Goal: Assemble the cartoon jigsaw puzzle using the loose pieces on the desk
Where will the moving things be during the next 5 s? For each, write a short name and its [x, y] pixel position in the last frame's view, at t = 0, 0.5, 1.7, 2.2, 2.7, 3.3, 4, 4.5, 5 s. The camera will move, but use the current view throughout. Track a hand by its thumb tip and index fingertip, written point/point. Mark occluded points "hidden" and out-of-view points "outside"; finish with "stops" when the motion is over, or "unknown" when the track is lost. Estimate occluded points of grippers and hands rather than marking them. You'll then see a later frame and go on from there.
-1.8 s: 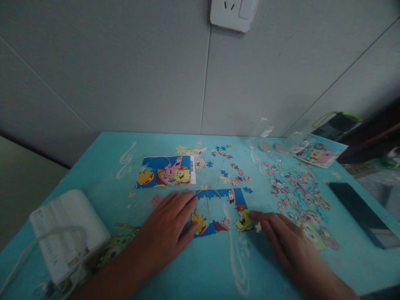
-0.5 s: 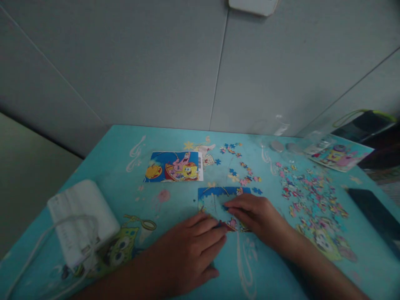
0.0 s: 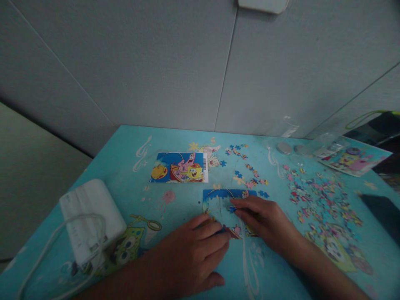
blue puzzle piece: [231, 208] [231, 209] [213, 206] [217, 203] [274, 176] [272, 177] [269, 175] stops
blue puzzle piece: [263, 194] [263, 194] [263, 194] [263, 194] [263, 194] [263, 194] [262, 194] [254, 194] [248, 219]
left hand: [227, 283]/[232, 248] [205, 221]/[206, 221] [206, 220]/[211, 211] [207, 219]/[211, 210] [203, 218]/[210, 210] [196, 224]/[206, 211] [199, 223]/[208, 208] stops
right hand: [239, 213]/[229, 205] [238, 210]/[229, 201] [220, 204]/[212, 203] [224, 203]/[212, 200] [279, 177]/[273, 174] [278, 177]/[272, 172] [266, 196]/[266, 196] [264, 199]/[255, 198] [258, 219]/[251, 227]

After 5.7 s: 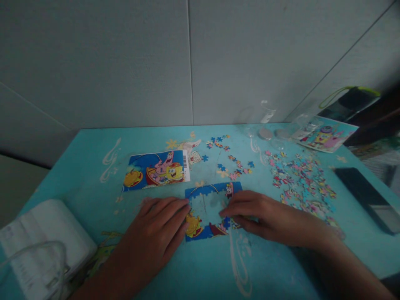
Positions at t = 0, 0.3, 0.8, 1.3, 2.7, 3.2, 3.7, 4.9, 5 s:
blue puzzle piece: [224, 217] [225, 217] [224, 218] [238, 196] [252, 178] [251, 183] stops
yellow, red and blue puzzle piece: hidden hidden hidden hidden hidden hidden [238, 168] [208, 213] [207, 215]
left hand: [183, 221]/[193, 209] [183, 222]/[192, 209] [184, 222]/[193, 211] [185, 222]/[193, 209] [183, 222]/[194, 211] [204, 252]/[217, 237] [208, 253]/[219, 235] [206, 253]/[217, 238] [207, 252]/[215, 239]
right hand: [237, 221]/[219, 221] [236, 213]/[225, 215] [226, 227]/[223, 218] [243, 195]/[238, 195] [254, 172]/[250, 170] [255, 179]/[252, 181] [241, 164]/[237, 162] [215, 210]/[211, 214] [215, 212]/[210, 215]

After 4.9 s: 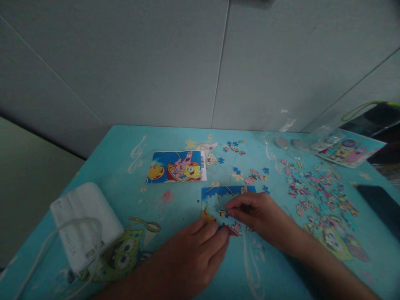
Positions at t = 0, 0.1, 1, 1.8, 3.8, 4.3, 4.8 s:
yellow, red and blue puzzle piece: [223, 213] [223, 214] [221, 222] [233, 210] [235, 204] [229, 207] [251, 176]
right hand: [231, 211]/[226, 214] [230, 213]/[225, 215] [228, 221]/[227, 228] [239, 209]/[233, 211] [241, 199]/[235, 202] [234, 203]/[228, 206] [258, 175]/[253, 174]

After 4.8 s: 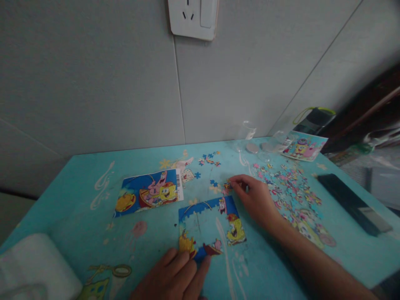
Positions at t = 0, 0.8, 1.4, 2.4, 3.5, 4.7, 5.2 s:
pink patterned puzzle piece: hidden [237, 187] [228, 219] [225, 228] [224, 232] [219, 222] [219, 222]
left hand: [207, 292]/[210, 260] [206, 292]/[212, 261] [203, 284]/[212, 260] stops
right hand: [233, 184]/[229, 184] [241, 188]/[241, 190] [232, 216]/[225, 219] [231, 228]/[225, 231] [232, 228]/[227, 231] [226, 218]/[220, 219] [225, 218]/[219, 220]

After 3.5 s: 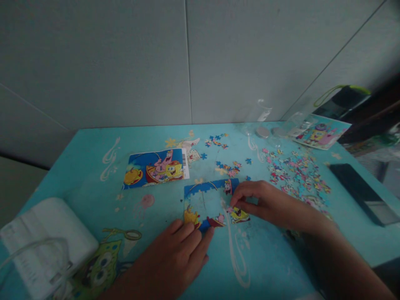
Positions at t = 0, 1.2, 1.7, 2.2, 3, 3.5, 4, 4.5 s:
pink patterned puzzle piece: [229, 210] [225, 200] [224, 200] [230, 177] hidden hidden hidden hidden
yellow, red and blue puzzle piece: hidden hidden hidden hidden [217, 142] [210, 143] [199, 198] [198, 201]
right hand: [237, 207]/[232, 210] [232, 197]/[226, 198] [230, 198]/[224, 199] [235, 179]/[230, 179] [223, 144]/[219, 143] [217, 147]/[213, 144] [204, 193]/[205, 197] [203, 200]/[204, 203]

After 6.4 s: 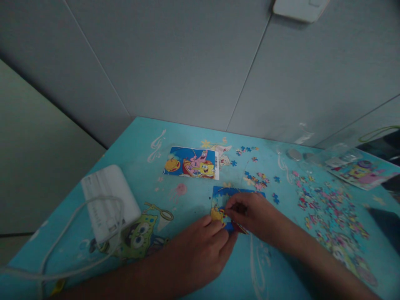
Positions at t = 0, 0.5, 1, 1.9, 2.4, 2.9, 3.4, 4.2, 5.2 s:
yellow, red and blue puzzle piece: [223, 211] [223, 212] [226, 219] [224, 218] [224, 219] [223, 218] [225, 218] [223, 216] [222, 220]
right hand: [229, 211]/[229, 219] [229, 215]/[228, 216] [232, 217]/[233, 228] [232, 221]/[226, 219] [231, 219]/[230, 219] [231, 216]/[231, 219] [234, 212]/[233, 217] [229, 219]/[229, 217] [225, 226]/[224, 224]

